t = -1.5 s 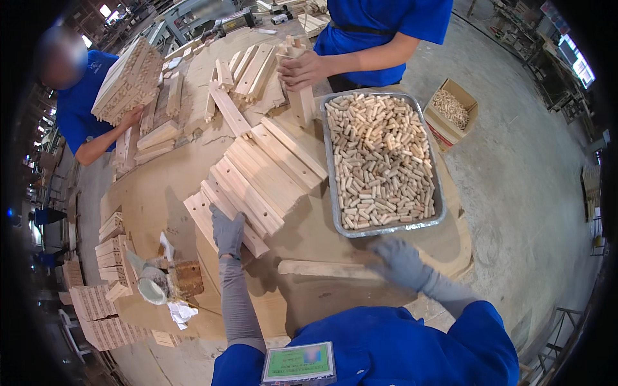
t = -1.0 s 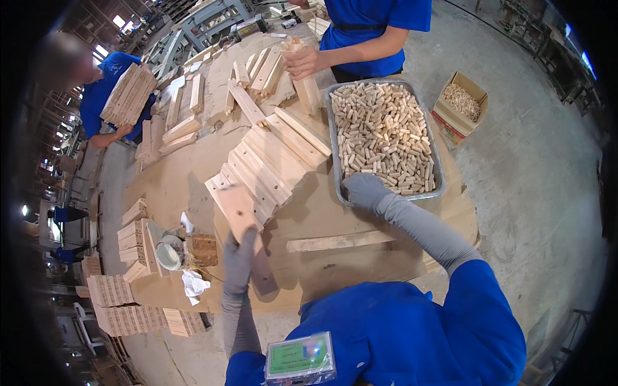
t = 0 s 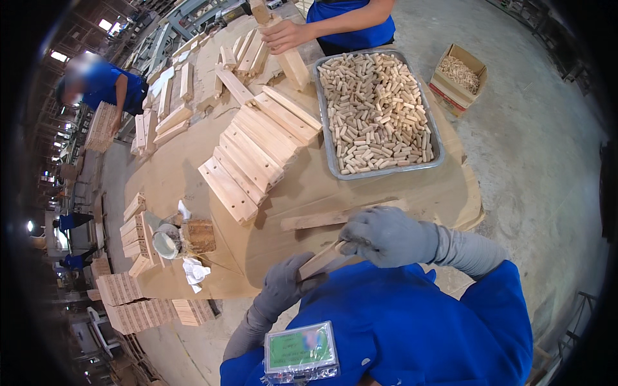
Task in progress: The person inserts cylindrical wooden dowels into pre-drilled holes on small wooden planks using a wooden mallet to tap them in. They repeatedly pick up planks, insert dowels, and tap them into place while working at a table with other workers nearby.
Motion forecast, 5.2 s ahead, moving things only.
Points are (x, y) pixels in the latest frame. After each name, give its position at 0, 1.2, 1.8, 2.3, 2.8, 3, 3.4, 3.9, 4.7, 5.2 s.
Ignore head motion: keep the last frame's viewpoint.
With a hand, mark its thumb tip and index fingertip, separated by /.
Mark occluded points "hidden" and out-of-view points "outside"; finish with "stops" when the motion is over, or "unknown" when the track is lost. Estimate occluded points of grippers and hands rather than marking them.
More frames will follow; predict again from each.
long wooden stick mallet: (340, 216) (340, 216) (340, 216) (353, 191) (386, 208) (345, 209) (363, 208) stops
drilled wooden plank: (319, 264) (306, 245) (313, 271) (264, 267) (271, 261) (256, 251) (223, 190) (235, 171) (202, 204) (223, 197)
wooden dowel: (341, 245) (312, 230) (294, 221) (279, 214) (289, 218) hidden hidden hidden hidden hidden
wooden dowel: hidden (330, 214) (337, 245) (291, 215) (302, 222) hidden hidden hidden hidden hidden
wooden dowel: hidden hidden hidden hidden hidden hidden hidden (340, 154) (304, 221) (285, 216)
left hand: (326, 280)/(311, 256) (315, 268)/(310, 253) (316, 282)/(305, 257) (280, 257)/(288, 257) (283, 257)/(287, 257) (257, 236)/(270, 238) (210, 177)/(220, 172) (230, 163)/(237, 160) (204, 180)/(215, 172) (216, 172)/(229, 168)
right hand: (347, 250)/(351, 241) (342, 214)/(332, 207) (347, 254)/(344, 236) (407, 214)/(411, 196) (405, 228)/(405, 204) (396, 233)/(403, 214) (352, 167)/(359, 158) (345, 154)/(340, 148) (303, 210)/(300, 205) (310, 211)/(303, 195)

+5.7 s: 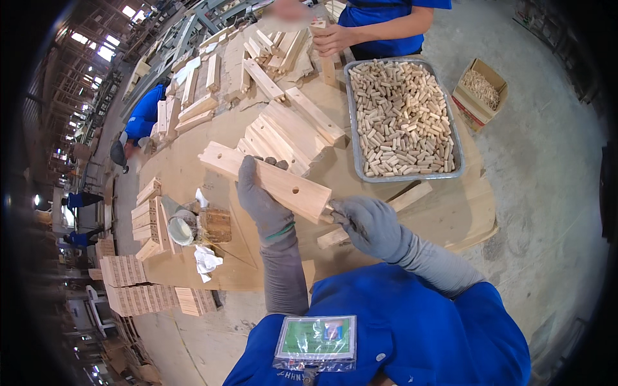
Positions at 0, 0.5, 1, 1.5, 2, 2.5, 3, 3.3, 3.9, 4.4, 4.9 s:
long wooden stick mallet: (398, 203) (362, 225) (421, 228) (345, 209) (352, 208) (356, 202) (396, 213) stops
drilled wooden plank: (267, 180) (199, 208) (165, 222) (189, 103) (219, 51) (237, 65) stops
drilled wooden plank: hidden hidden hidden hidden hidden (319, 116) (266, 201) (306, 243) (346, 241) (348, 253) (334, 236)
wooden dowel: (325, 218) (314, 198) (304, 181) hidden hidden hidden hidden hidden hidden hidden hidden
wooden dowel: (331, 207) (321, 187) (312, 172) hidden hidden hidden hidden hidden hidden hidden hidden
wooden dowel: hidden hidden hidden hidden hidden hidden hidden hidden (388, 184) (372, 243) (347, 216)
left hand: (249, 161)/(262, 161) (237, 165)/(244, 159) (248, 149)/(256, 143) (261, 112)/(259, 106) (275, 76)/(257, 71) (311, 104)/(299, 95) (271, 187)/(275, 184) (317, 245)/(317, 233) (353, 257)/(343, 235) (359, 272)/(345, 247) (343, 250)/(331, 236)
right hand: (339, 226)/(336, 203) (402, 238)/(410, 219) (360, 231)/(365, 216) (382, 239)/(389, 219) (387, 251)/(393, 229) (384, 240)/(386, 225) (417, 162)/(417, 158) (404, 160)/(406, 157) (401, 186)/(392, 178) (388, 251)/(379, 241) (383, 185)/(379, 178)

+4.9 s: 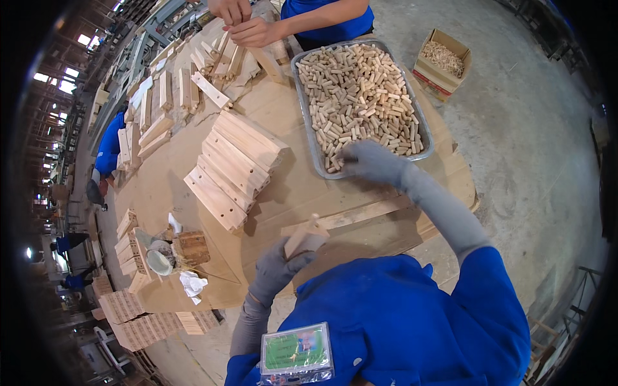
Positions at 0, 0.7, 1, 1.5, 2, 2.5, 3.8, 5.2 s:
long wooden stick mallet: (350, 216) (350, 216) (350, 216) (347, 217) (425, 64) (370, 209) stops
drilled wooden plank: (303, 243) (298, 254) (306, 259) (268, 254) (271, 244) (210, 227) (214, 193) (220, 207)
wooden dowel: (313, 220) (303, 239) (318, 238) (268, 212) (279, 208) hidden hidden hidden
wooden dowel: hidden (312, 240) (325, 239) (279, 213) (292, 211) hidden hidden hidden
left hand: (314, 257)/(301, 243) (315, 276)/(305, 252) (320, 272)/(297, 249) (278, 248)/(284, 247) (285, 245)/(285, 241) (188, 201)/(199, 189) (210, 183)/(206, 166) (203, 188)/(209, 182)
right hand: (346, 180)/(341, 173) (331, 237)/(318, 225) (336, 245)/(330, 231) (400, 229)/(403, 208) (415, 233)/(399, 198) (379, 201)/(370, 187) (293, 228)/(287, 229) (307, 228)/(306, 216)

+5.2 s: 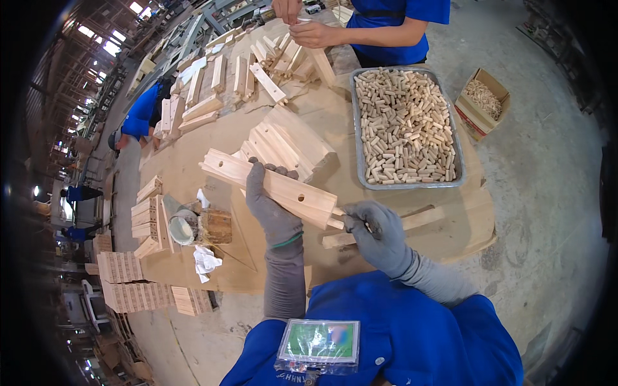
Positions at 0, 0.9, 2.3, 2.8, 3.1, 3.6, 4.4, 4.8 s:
long wooden stick mallet: (406, 223) (468, 225) (370, 219) (351, 231) (353, 244) (372, 232) stops
drilled wooden plank: (270, 187) (263, 173) (236, 74) stops
drilled wooden plank: hidden (247, 188) (247, 188) (240, 188) (248, 184) (224, 194) (334, 266) (341, 267)
wooden dowel: (335, 224) (304, 189) hidden hidden hidden hidden hidden hidden
wooden dowel: (339, 212) (313, 178) hidden hidden hidden hidden hidden hidden
wooden dowel: hidden hidden hidden hidden hidden hidden (362, 254) (341, 236)
left hand: (257, 166)/(263, 163) (243, 156)/(250, 155) (242, 109)/(231, 107) (259, 192)/(253, 193) (275, 192)/(243, 182) (235, 208)/(237, 192) (329, 286)/(334, 262) (337, 289)/(332, 267)
right hand: (348, 223)/(349, 213) (386, 242)/(391, 230) (392, 249)/(400, 227) (386, 248)/(390, 230) (392, 234)/(395, 217) (370, 176)/(377, 169) (376, 252)/(370, 244) (372, 253)/(367, 246)

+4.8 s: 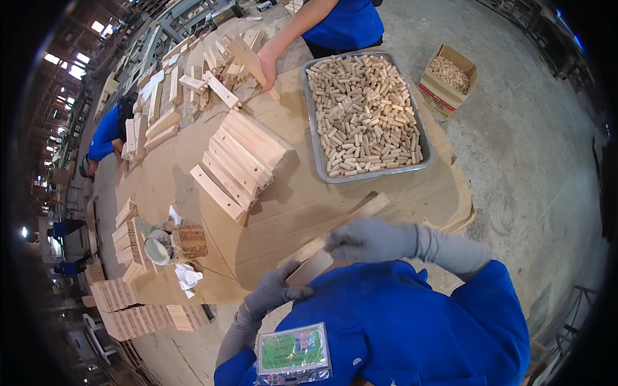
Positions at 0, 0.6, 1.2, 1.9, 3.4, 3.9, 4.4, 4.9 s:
drilled wooden plank: (309, 269) (280, 241) (288, 255) (303, 251) (223, 189) (238, 188) (224, 197) (210, 195)
wooden dowel: (302, 239) (284, 221) (307, 236) (319, 231) hidden hidden hidden hidden
wooden dowel: hidden hidden (314, 242) (328, 229) hidden hidden hidden hidden
wooden dowel: hidden hidden hidden hidden hidden (284, 208) (297, 228) (274, 217)
left hand: (312, 290)/(304, 268) (297, 260)/(285, 230) (307, 275)/(294, 243) (312, 265)/(296, 243) (200, 175)/(208, 168) (217, 175)/(223, 170) (213, 196)/(210, 184) (189, 188)/(199, 183)
right hand: (338, 252)/(333, 244) (348, 169)/(349, 164) (327, 240)/(319, 230) (348, 233)/(341, 214) (343, 163)/(346, 158) (295, 218)/(297, 206) (302, 233)/(298, 225) (345, 154)/(343, 149)

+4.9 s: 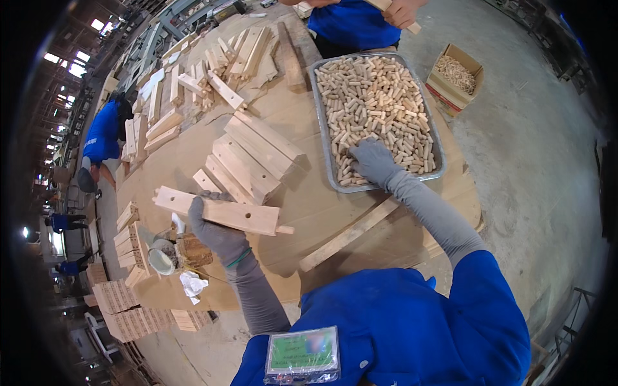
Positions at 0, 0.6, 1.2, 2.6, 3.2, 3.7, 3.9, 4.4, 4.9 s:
long wooden stick mallet: (351, 234) (351, 234) (351, 234) (339, 222) (327, 212) (347, 228) (347, 223) (360, 220) (356, 216)
drilled wooden plank: (218, 211) (240, 214) (261, 200) (234, 218) (237, 201) (239, 206) (244, 202) (202, 113) (180, 104)
wooden dowel: (285, 230) (297, 248) (329, 233) (274, 224) hidden hidden hidden hidden hidden
wooden dowel: hidden (301, 235) (330, 222) (276, 213) hidden hidden hidden hidden hidden
left hand: (194, 201)/(205, 195) (214, 198)/(221, 189) (241, 181)/(245, 178) (211, 208)/(217, 203) (220, 193)/(224, 189) (247, 201)/(234, 190) (245, 193)/(237, 182) (191, 113)/(190, 110) (220, 183)/(202, 181)
right hand: (355, 161)/(354, 155) (321, 248)/(312, 235) (349, 235)/(338, 225) (379, 239)/(381, 220) (346, 252)/(356, 233) (382, 249)/(387, 223) (380, 249)/(385, 224) (389, 251)/(384, 229) (381, 247)/(386, 225)

